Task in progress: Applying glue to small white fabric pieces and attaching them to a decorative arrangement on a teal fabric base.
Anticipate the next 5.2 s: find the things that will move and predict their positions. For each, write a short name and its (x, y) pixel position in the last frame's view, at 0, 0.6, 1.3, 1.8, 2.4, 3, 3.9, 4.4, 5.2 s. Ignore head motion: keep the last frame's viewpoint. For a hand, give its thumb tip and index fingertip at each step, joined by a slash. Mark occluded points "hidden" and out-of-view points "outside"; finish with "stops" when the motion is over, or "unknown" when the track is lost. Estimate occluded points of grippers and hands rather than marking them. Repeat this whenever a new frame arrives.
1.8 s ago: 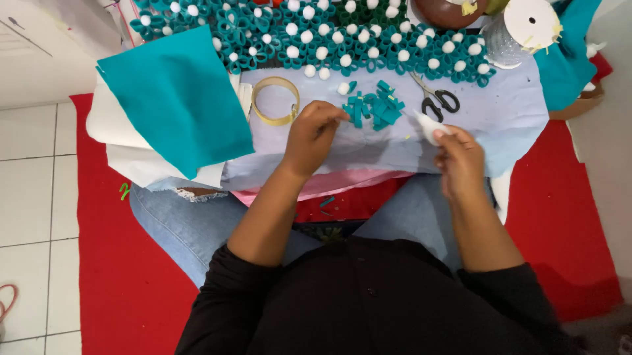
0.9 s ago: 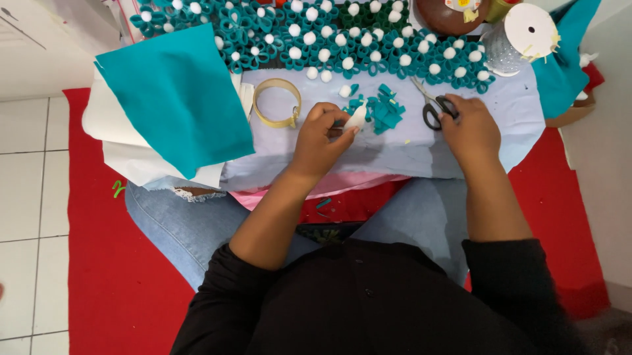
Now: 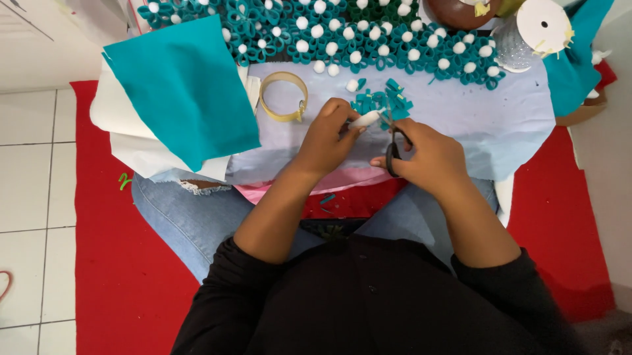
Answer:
small white glue bottle: (366, 119) (367, 121) (366, 121) (367, 121) (368, 120) (367, 120) (367, 117) (362, 110) (386, 101)
black-handled scissors: (393, 141) (390, 134) (389, 134) (390, 132) (392, 131) (392, 131) (442, 116) (447, 106) (448, 105)
left hand: (362, 124)/(357, 118) (361, 126)/(358, 121) (362, 126)/(357, 119) (361, 126)/(358, 120) (362, 126)/(358, 120) (361, 126)/(357, 119) (363, 126)/(363, 117) (360, 118)/(357, 111) (378, 112)/(376, 98)
right hand: (376, 161)/(391, 132) (370, 153)/(388, 129) (370, 149)/(389, 126) (372, 147)/(391, 126) (381, 142)/(395, 128) (379, 140)/(384, 134) (429, 135)/(445, 95) (436, 132)/(451, 100) (378, 116)/(386, 93)

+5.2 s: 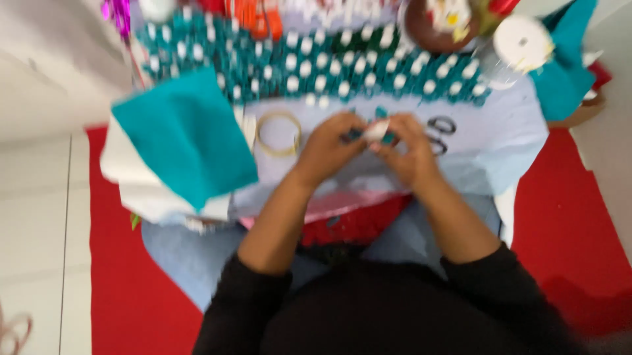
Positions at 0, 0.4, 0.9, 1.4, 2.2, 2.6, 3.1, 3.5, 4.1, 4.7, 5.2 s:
small white glue bottle: (376, 131) (397, 124) (385, 123) (384, 114) (388, 122) (389, 120) (382, 124) (378, 125) stops
left hand: (370, 142)/(367, 129) (356, 133)/(362, 124) (348, 125)/(358, 113) (345, 121)/(348, 115) (349, 129)/(349, 113) (351, 128)/(350, 115) (347, 125)/(349, 119) stops
right hand: (370, 145)/(376, 123) (389, 125)/(395, 119) (377, 126)/(383, 115) (381, 121)/(390, 112) (383, 128)/(393, 120) (385, 125)/(392, 117) (391, 124)/(388, 115) (389, 124)/(383, 117) (386, 127)/(381, 121) stops

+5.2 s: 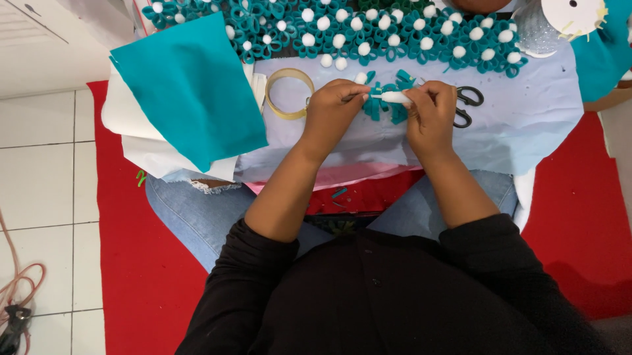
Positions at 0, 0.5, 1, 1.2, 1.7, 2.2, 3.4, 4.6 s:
small white glue bottle: (395, 97) (412, 87) (434, 127) (439, 129) (433, 128) (413, 110) (396, 101) (429, 109)
left hand: (363, 93)/(368, 87) (362, 93)/(364, 79) (365, 93)/(369, 81) (365, 93)/(369, 82) (365, 93)/(369, 83) (364, 93)/(365, 77) (364, 97)/(370, 81) (368, 118)/(367, 112)
right hand: (406, 96)/(403, 91) (418, 91)/(421, 83) (423, 130)/(445, 120) (427, 131)/(450, 123) (422, 129)/(444, 123) (413, 119)/(422, 109) (400, 102)/(402, 97) (442, 96)/(429, 107)

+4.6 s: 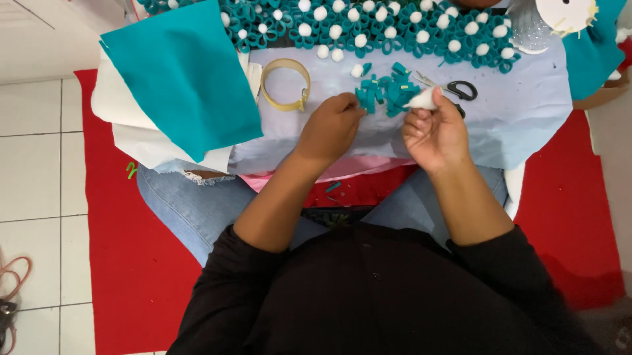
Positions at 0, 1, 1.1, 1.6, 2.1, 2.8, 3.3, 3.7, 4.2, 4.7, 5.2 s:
small white glue bottle: (424, 101) (389, 93) (384, 96) (383, 94) (421, 97) (411, 126) (419, 127) (406, 121) (373, 100) (368, 99) (392, 102)
small teal felt strip: hidden (361, 112) (361, 113) (360, 113) (359, 111) (350, 103) stops
left hand: (363, 109)/(362, 103) (355, 111)/(355, 112) (356, 112)/(356, 114) (352, 112)/(353, 114) (350, 108)/(355, 104) (342, 103)/(350, 100) (345, 103)/(348, 101) (345, 105)/(347, 102) (342, 103)/(343, 94) (342, 103)/(342, 89) (342, 103)/(344, 96)
right hand: (437, 88)/(424, 99) (383, 92)/(391, 92) (376, 96)/(385, 95) (379, 95)/(387, 95) (430, 94)/(418, 100) (421, 122)/(407, 127) (427, 124)/(419, 132) (414, 124)/(415, 120) (367, 100)/(373, 93) (360, 100)/(368, 92) (396, 107)/(402, 100)

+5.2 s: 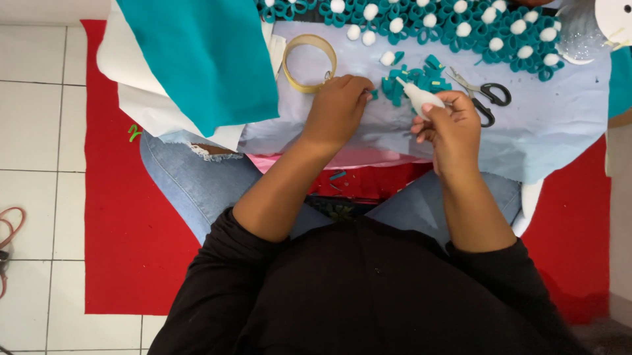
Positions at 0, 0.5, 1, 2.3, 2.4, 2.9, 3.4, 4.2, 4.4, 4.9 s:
small white glue bottle: (422, 100) (412, 101) (401, 93) (426, 108) (427, 108) (417, 112) (397, 116) (396, 116) (397, 116) (413, 123)
left hand: (368, 93)/(371, 86) (365, 88)/(373, 77) (364, 89)/(373, 76) (346, 96)/(361, 86) (351, 91)/(365, 79) (363, 95)/(380, 81) (363, 94)/(378, 78) (365, 96)/(388, 77) (364, 96)/(384, 73) (370, 96)/(385, 75)
right hand: (426, 105)/(432, 99) (414, 98)/(418, 95) (402, 95)/(405, 88) (425, 116)/(437, 119) (425, 118)/(436, 120) (416, 122)/(427, 124) (397, 123)/(408, 127) (396, 122)/(406, 125) (398, 121)/(408, 124) (417, 131)/(423, 127)

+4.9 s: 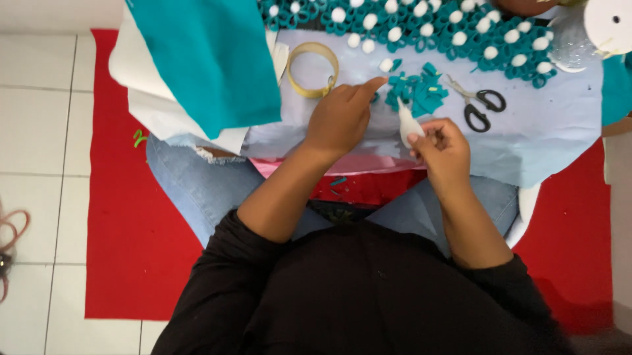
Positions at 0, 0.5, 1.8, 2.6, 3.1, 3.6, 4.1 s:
small white glue bottle: (410, 127) (413, 142) (423, 142) (432, 141) (439, 120) (456, 114) (445, 118)
small teal felt strip: hidden (407, 116) (407, 116) (402, 114) (391, 111) (400, 119) (412, 132)
left hand: (368, 100)/(382, 80) (375, 103)/(390, 90) (334, 87)/(336, 77) (398, 119)/(406, 111) (391, 116)/(391, 103) (397, 119)/(395, 116) (407, 132)/(405, 110)
right hand: (413, 134)/(420, 130) (416, 150)/(421, 144) (426, 149)/(431, 144) (437, 147)/(441, 142) (450, 124)/(447, 117) (469, 115)/(469, 107) (425, 134)/(454, 112)

